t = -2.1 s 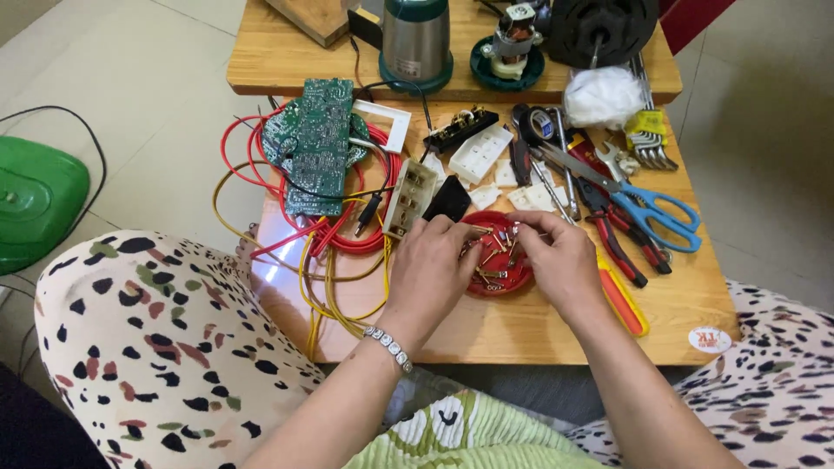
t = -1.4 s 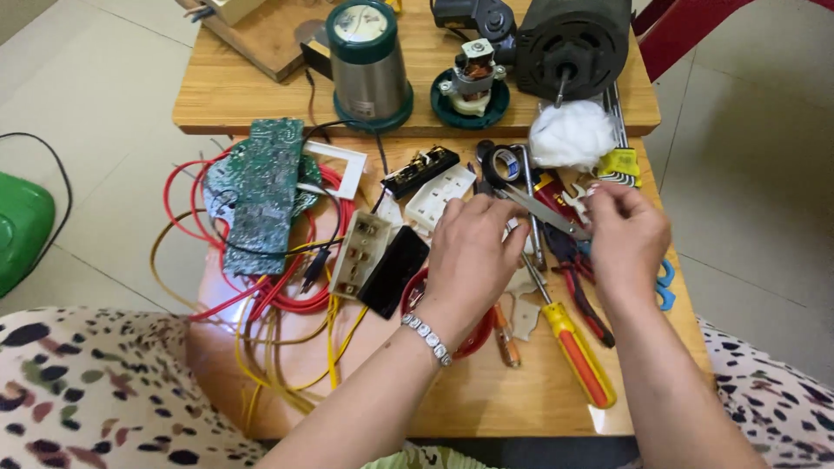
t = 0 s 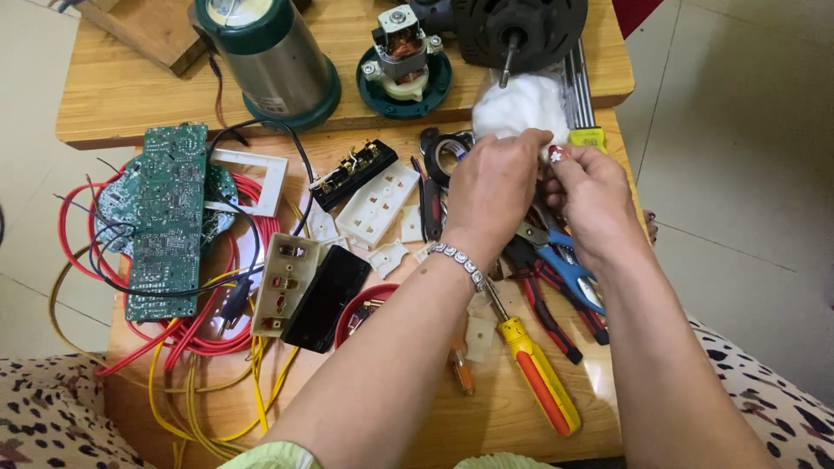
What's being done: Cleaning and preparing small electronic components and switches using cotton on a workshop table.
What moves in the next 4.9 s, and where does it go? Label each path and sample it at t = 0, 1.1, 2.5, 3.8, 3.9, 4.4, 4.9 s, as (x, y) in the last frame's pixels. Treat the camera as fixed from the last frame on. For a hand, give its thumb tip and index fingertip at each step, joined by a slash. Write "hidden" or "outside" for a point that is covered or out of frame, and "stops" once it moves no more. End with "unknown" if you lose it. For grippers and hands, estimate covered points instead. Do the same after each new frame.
black socket block with brass contacts: (326, 298) (326, 298) (326, 298) (326, 298) (326, 298) (326, 298) (424, 208)
small white cotton tuft: hidden hidden (514, 196) (480, 222) (474, 230) (479, 219) (493, 219)
left hand: (529, 151)/(545, 138) (513, 166)/(528, 151) (494, 179)/(504, 172) (467, 219)/(461, 216) (467, 215)/(464, 219) (461, 227)/(460, 217) (413, 224)/(402, 203)
right hand: (558, 155)/(546, 158) (545, 173)/(534, 185) (522, 202)/(524, 190) (484, 229)/(483, 211) (485, 232)/(487, 219) (474, 235)/(481, 206) (503, 223)/(506, 205)

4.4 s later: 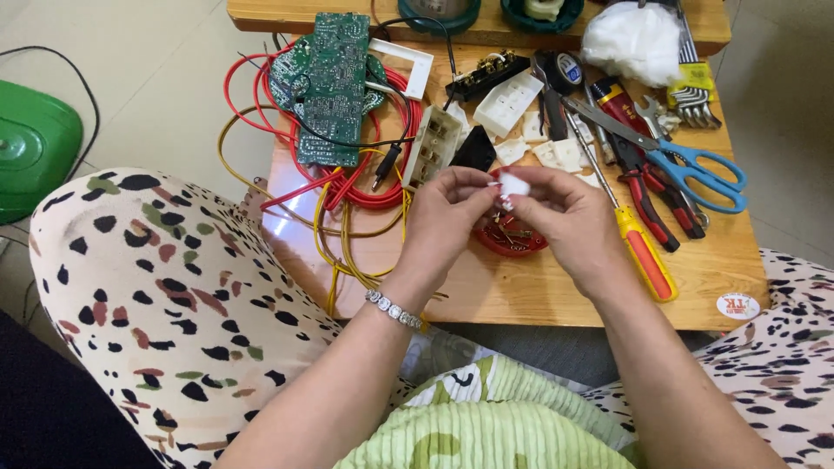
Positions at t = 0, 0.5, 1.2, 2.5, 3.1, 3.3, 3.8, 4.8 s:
black socket block with brass contacts: (473, 151) (459, 170) (478, 161) (512, 179) (494, 161) (494, 161) (490, 159) (498, 156)
small white cotton tuft: (512, 186) (523, 189) (538, 171) (544, 164) (504, 183) stops
left hand: (492, 194)/(491, 185) (442, 191)/(432, 170) (437, 179)/(447, 169) (496, 185)/(488, 169) (487, 183)/(470, 157) (489, 180)/(471, 156) (488, 180)/(467, 155) (496, 188)/(470, 150)
right hand: (507, 201)/(515, 174) (534, 194)/(538, 176) (541, 174)/(550, 158) (558, 164)/(563, 153) (506, 192)/(511, 185) (515, 180)/(519, 172) (508, 187)/(514, 181) (514, 188)/(515, 186)

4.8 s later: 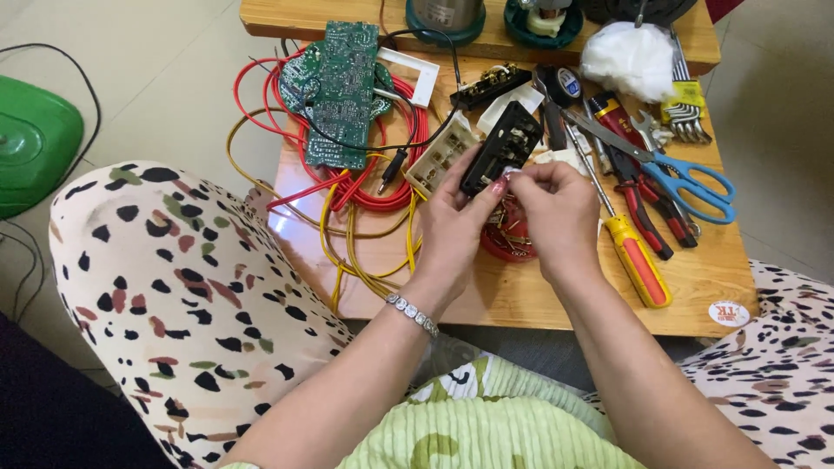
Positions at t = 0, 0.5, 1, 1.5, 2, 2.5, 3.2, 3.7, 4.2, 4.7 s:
black socket block with brass contacts: (502, 151) (504, 147) (494, 148) (493, 159) (498, 175) (504, 180) (503, 192) (494, 189) (494, 194) (501, 191)
small white cotton tuft: (509, 173) (511, 175) (500, 183) (511, 168) (527, 166) (539, 167) (540, 175) (512, 196) (493, 222) (502, 210)
left hand: (500, 183)/(474, 145) (504, 188)/(477, 143) (491, 182)/(464, 143) (496, 184)/(472, 151) (504, 196)/(482, 160) (509, 200)/(484, 163) (505, 213)/(484, 176) (493, 208)/(471, 174) (490, 199)/(472, 173) (492, 198)/(476, 171)
right hand: (517, 184)/(518, 182) (513, 176)/(523, 179) (500, 191)/(506, 193) (527, 168)/(527, 169) (539, 169)/(540, 169) (550, 172)/(551, 169) (546, 178)/(551, 177) (519, 202)/(523, 200) (500, 230)/(505, 226) (511, 214)/(516, 212)

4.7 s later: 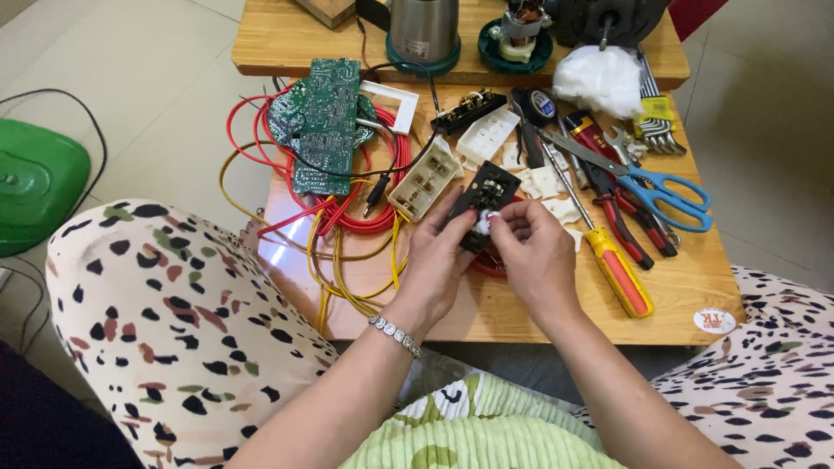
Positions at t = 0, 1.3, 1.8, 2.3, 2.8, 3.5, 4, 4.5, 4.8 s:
black socket block with brass contacts: (483, 203) (440, 191) (435, 188) (441, 191) (440, 192) (444, 192) (473, 198) (476, 199) (479, 201)
small white cotton tuft: (485, 221) (490, 209) (474, 220) (486, 216) (475, 224) (489, 214) (503, 207) (498, 212) (498, 213)
left hand: (474, 210)/(459, 185) (463, 190)/(454, 191) (451, 192)/(444, 189) (458, 191)/(449, 190) (455, 193)/(448, 195) (465, 194)/(457, 196) (488, 205)/(484, 208) (481, 207)/(480, 203) (485, 208)/(477, 194)
right hand: (494, 225)/(499, 222) (495, 212)/(500, 208) (478, 225)/(482, 220) (494, 213)/(497, 208) (486, 222)/(485, 215) (495, 220)/(498, 211) (509, 213)/(511, 203) (508, 217)/(507, 207) (505, 219)/(506, 207)

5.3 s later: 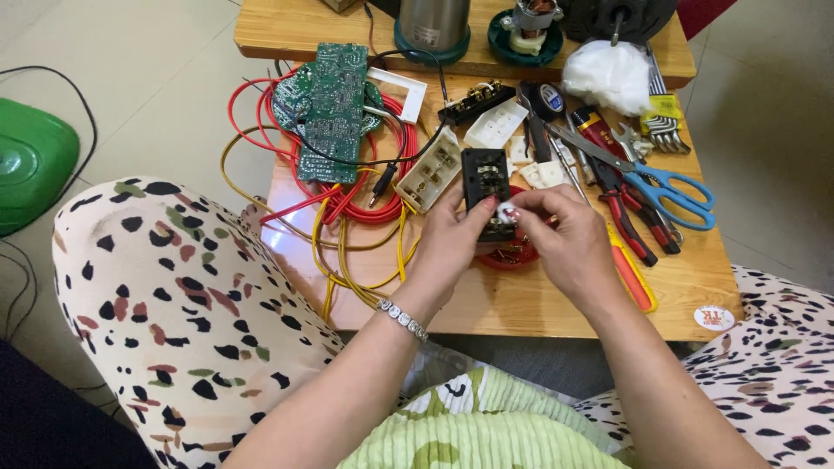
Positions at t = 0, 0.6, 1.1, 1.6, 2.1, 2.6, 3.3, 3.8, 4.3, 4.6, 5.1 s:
black socket block with brass contacts: (487, 193) (484, 189) (484, 179) (495, 184) (496, 185) (491, 194) (488, 206) (503, 217) (502, 230) (494, 228) (500, 236)
small white cotton tuft: (506, 211) (501, 209) (539, 183) (527, 176) (564, 169) (513, 192) (509, 198) (537, 189) (523, 195) (527, 204) (526, 210)
left hand: (498, 203)/(488, 179) (482, 194)/(457, 166) (483, 183)/(454, 158) (492, 190)/(467, 162) (495, 192)/(472, 163) (496, 192)/(473, 169) (497, 202)/(476, 177) (520, 217)/(501, 186) (521, 228)/(506, 195) (501, 220)/(493, 195) (520, 235)/(507, 204)
right hand: (516, 216)/(515, 204) (512, 211)/(509, 198) (548, 188)/(547, 178) (539, 181)/(538, 172) (565, 183)/(571, 174) (520, 196)/(518, 181) (517, 209)/(519, 200) (547, 194)/(547, 182) (532, 201)/(528, 190) (540, 209)/(535, 196) (537, 214)/(528, 203)

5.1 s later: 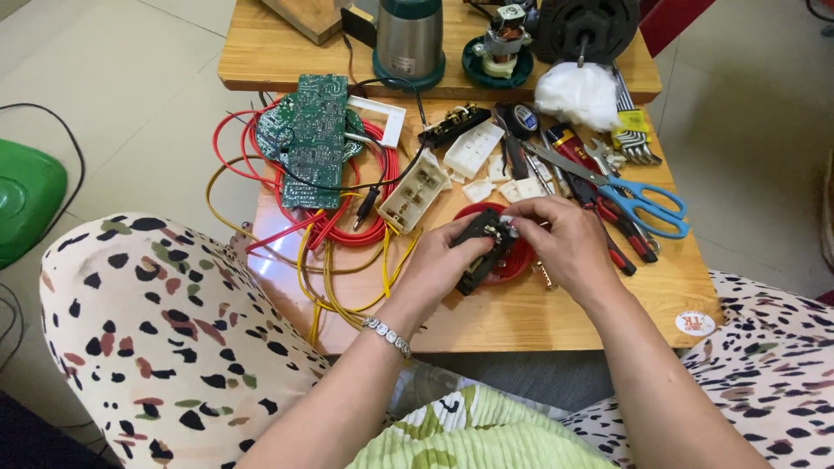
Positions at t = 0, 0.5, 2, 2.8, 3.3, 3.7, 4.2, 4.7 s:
left hand: (500, 247)/(489, 217) (507, 252)/(493, 226) (498, 247)/(489, 225) (506, 248)/(497, 223) (507, 251)/(499, 224) (484, 245)/(476, 220) (509, 262)/(499, 229) (491, 215)/(489, 207)

